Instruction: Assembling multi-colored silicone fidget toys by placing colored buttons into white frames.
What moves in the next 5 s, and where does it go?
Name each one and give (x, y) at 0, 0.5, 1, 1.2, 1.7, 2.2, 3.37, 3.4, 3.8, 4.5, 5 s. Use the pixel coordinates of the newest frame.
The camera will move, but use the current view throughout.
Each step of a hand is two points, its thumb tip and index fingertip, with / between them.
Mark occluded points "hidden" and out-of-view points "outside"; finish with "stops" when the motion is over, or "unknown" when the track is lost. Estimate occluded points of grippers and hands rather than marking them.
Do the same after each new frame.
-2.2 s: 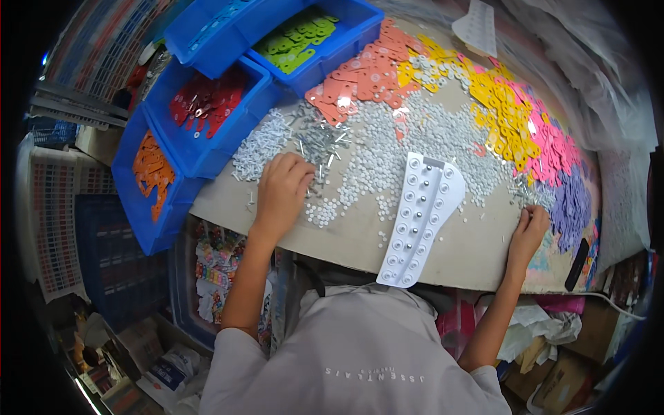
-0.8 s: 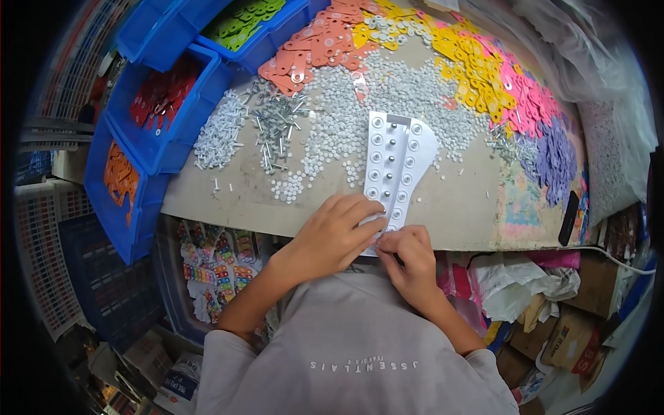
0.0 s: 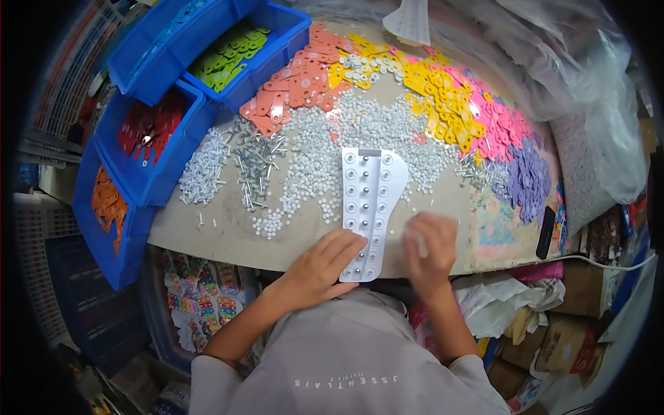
left hand: (354, 284)/(364, 240) (331, 127)/(333, 118) (361, 82)/(360, 77) (358, 83)/(355, 77) (360, 166)/(358, 161) (353, 169)/(347, 164) (350, 81)/(346, 78) (352, 83)/(348, 80) (364, 157)/(362, 152) (357, 177)/(355, 173) (350, 141)/(348, 136)
right hand: (406, 232)/(409, 224) (394, 94)/(393, 86) (377, 84)/(380, 81) (384, 88)/(387, 87) (396, 162)/(396, 159) (391, 167)/(391, 162) (367, 81)/(371, 80) (367, 82)/(372, 81) (378, 82)/(382, 83) (396, 182)/(395, 175) (394, 181)/(393, 175)

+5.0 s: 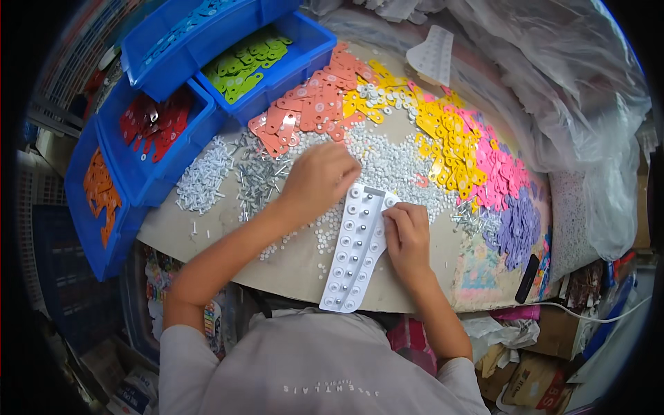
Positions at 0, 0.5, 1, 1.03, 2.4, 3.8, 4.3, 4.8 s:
left hand: (354, 174)/(352, 169) (369, 105)/(364, 104) (365, 145)/(360, 142) (363, 153)/(359, 150) (350, 229)/(347, 223) (369, 113)/(367, 108) (344, 249)/(345, 243) (341, 245)/(343, 239)
right hand: (390, 218)/(390, 213) (396, 113)/(398, 110) (397, 119)/(403, 120) (399, 120)/(405, 121) (385, 232)/(383, 227) (416, 227)/(411, 223) (381, 247)/(379, 244) (373, 250)/(377, 245)

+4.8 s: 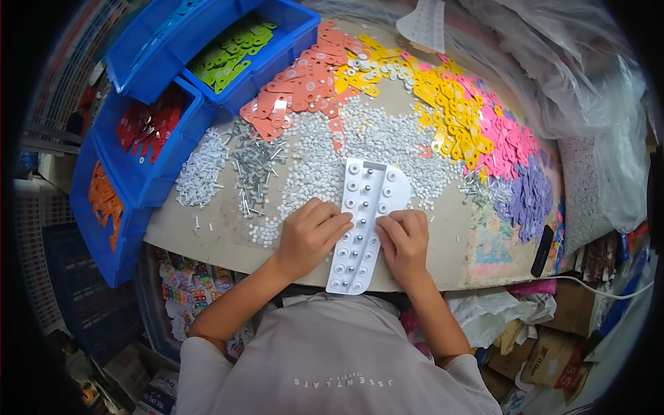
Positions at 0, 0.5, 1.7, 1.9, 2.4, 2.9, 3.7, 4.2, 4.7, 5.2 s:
left hand: (345, 225)/(347, 219) (343, 220)/(343, 216) (360, 271)/(361, 259) (346, 261)/(341, 255) (351, 240)/(344, 237) (344, 240)/(344, 236) (327, 218)/(329, 212) stops
right hand: (380, 228)/(383, 222) (420, 100)/(417, 90) (370, 261)/(364, 256) (383, 257)/(381, 250) (379, 242)/(381, 239) (378, 244)/(380, 239) (438, 109)/(444, 106) (461, 113)/(462, 110) (445, 101)/(443, 95) (448, 97)/(450, 97)

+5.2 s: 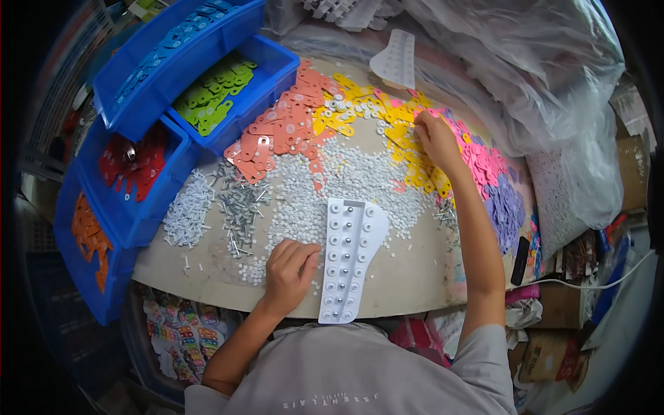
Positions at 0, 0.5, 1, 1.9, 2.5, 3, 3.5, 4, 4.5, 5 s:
left hand: (314, 255)/(316, 250) (353, 159)/(352, 154) (379, 130)/(375, 125) (326, 278)/(329, 272) (329, 290)/(329, 284) (331, 289)/(328, 283) (330, 288)/(332, 282) (337, 291)/(336, 283) (333, 288)/(331, 276) (340, 300)/(340, 291)
right hand: (418, 130)/(420, 129) (418, 140)/(422, 136) (422, 226)/(424, 220) (387, 262)/(387, 258) (366, 290)/(366, 285) (359, 290)/(359, 283) (371, 278)/(372, 275) (389, 124)/(387, 119) (384, 129)/(385, 124) (354, 302)/(354, 295)

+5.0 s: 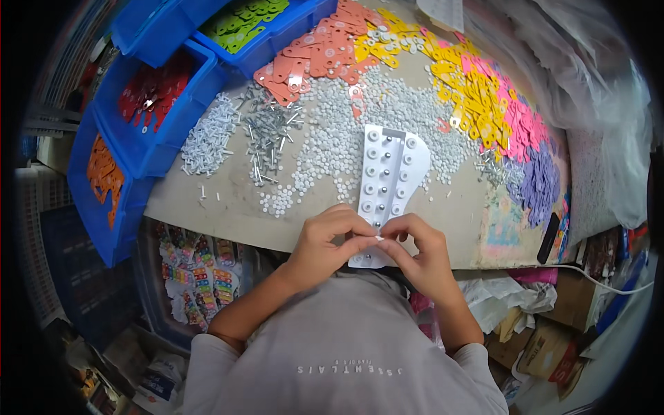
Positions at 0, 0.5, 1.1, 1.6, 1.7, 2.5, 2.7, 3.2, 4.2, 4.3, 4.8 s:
white plastic toy frame: (386, 193) (386, 193) (385, 194) (386, 194) (386, 194) (386, 194) (386, 194) (386, 194) (385, 190) (386, 189) (383, 209)
left hand: (369, 241)/(370, 231) (359, 244)/(363, 240) (359, 250)/(362, 238) (344, 227)/(345, 216) (343, 227)/(344, 217) (341, 225)/(342, 214) (360, 237)/(355, 218) (349, 255)/(351, 251) (356, 256)/(358, 248) (356, 255)/(357, 248) (327, 222)/(330, 212)
right hand: (384, 246)/(386, 237) (392, 246)/(393, 241) (388, 247)/(389, 239) (433, 74)/(432, 65) (430, 69)/(430, 63) (411, 70)/(416, 71) (374, 226)/(376, 220) (407, 247)/(408, 242) (381, 255)/(385, 249) (381, 255)/(385, 250) (421, 176)/(425, 164)

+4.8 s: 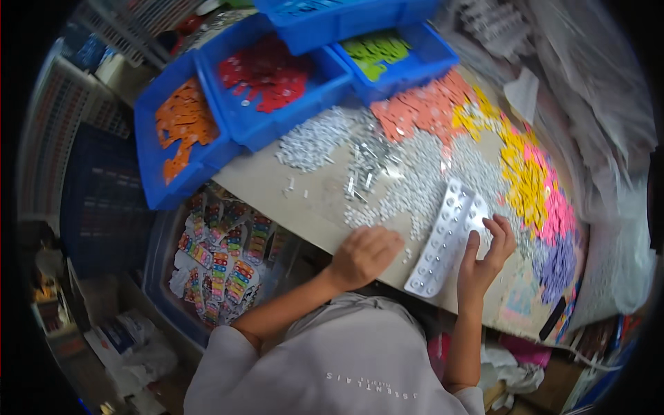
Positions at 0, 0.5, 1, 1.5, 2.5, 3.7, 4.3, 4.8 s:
red flat plastic key: hidden hidden (277, 97) (266, 71) (454, 205) stops
orange flat plastic key: hidden hidden hidden (202, 139) (390, 171) (451, 198) stops
left hand: (389, 249)/(398, 241) (383, 248)/(387, 236) (189, 137)/(188, 128) (203, 143)/(196, 139) (398, 171)/(395, 165) outside (305, 30)/(302, 31) (309, 23)/(306, 24)
right hand: (479, 230)/(485, 222) (288, 105)/(293, 90) (286, 110)/(287, 97) (281, 81)/(283, 86) (462, 208)/(465, 207) (465, 191)/(482, 175) (370, 80)/(366, 68) (367, 83)/(370, 72)

